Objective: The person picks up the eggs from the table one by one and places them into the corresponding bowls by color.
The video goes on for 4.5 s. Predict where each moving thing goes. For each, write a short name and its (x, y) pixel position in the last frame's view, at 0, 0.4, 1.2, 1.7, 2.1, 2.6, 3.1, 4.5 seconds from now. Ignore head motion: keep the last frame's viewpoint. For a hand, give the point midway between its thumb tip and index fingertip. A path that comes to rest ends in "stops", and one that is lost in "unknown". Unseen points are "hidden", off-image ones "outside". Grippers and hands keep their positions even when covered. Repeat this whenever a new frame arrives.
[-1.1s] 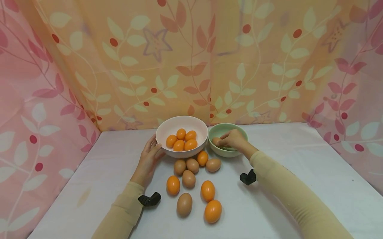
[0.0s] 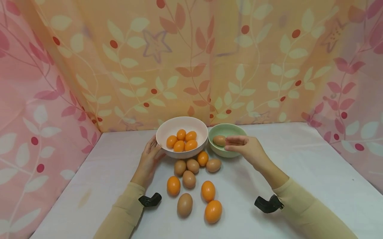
brown egg: (214, 165) (214, 165) (214, 165) (214, 165) (214, 166) (213, 167) (213, 170) (222, 136)
right hand: (225, 143) (222, 156) (220, 163) (219, 164) (220, 165) (218, 167) (212, 168) (223, 134)

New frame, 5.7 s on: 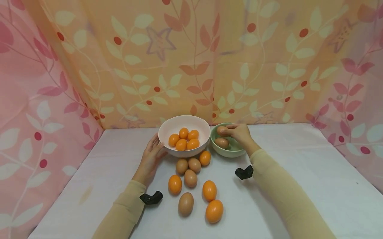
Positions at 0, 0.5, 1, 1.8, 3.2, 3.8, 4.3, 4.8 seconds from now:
orange egg: (209, 191) (209, 191) (209, 191) (209, 191) (209, 191) (209, 190) (209, 190) (200, 158)
right hand: (223, 129) (223, 132) (223, 135) (220, 144) (208, 182) (206, 187) (205, 189) (197, 156)

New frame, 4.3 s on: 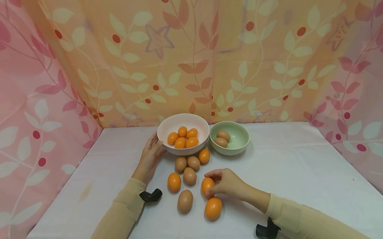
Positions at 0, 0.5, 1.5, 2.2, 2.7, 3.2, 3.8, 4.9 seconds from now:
orange egg: (208, 187) (199, 157) (190, 133) (187, 134) stops
right hand: (204, 186) (196, 154) (186, 130) (184, 131) (184, 132) (185, 132) (189, 129) (205, 150)

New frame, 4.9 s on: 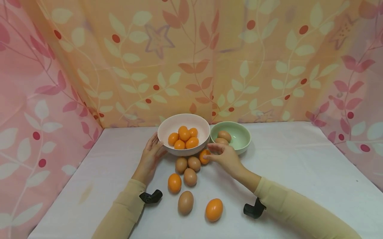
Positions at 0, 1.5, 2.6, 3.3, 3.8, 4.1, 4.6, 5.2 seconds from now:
orange egg: (205, 157) (204, 157) (203, 153) (190, 141) (184, 140) (183, 142) (183, 144) (183, 145)
right hand: (205, 151) (204, 156) (203, 152) (190, 140) (183, 139) (183, 141) (183, 144) (183, 145)

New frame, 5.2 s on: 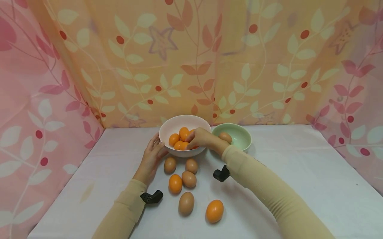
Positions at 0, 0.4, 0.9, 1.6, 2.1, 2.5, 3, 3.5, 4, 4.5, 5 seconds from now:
brown egg: (191, 165) (191, 165) (191, 165) (191, 165) (191, 165) (191, 165) (191, 165) (191, 165) (202, 161) (213, 152) (220, 138)
right hand: (185, 146) (185, 146) (192, 139) (199, 156) (197, 162) (195, 163) (192, 163) (191, 164) (201, 160) (214, 149) (221, 136)

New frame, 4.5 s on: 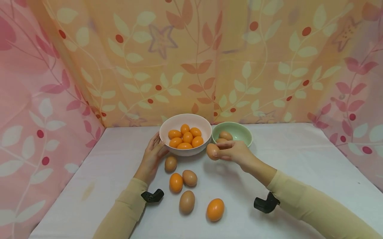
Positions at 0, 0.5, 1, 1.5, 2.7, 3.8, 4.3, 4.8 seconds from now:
brown egg: (213, 151) (220, 137) (222, 133) (220, 133) (220, 137) stops
right hand: (214, 148) (221, 135) (223, 131) (222, 131) (220, 136) (216, 162) (217, 190) (217, 206)

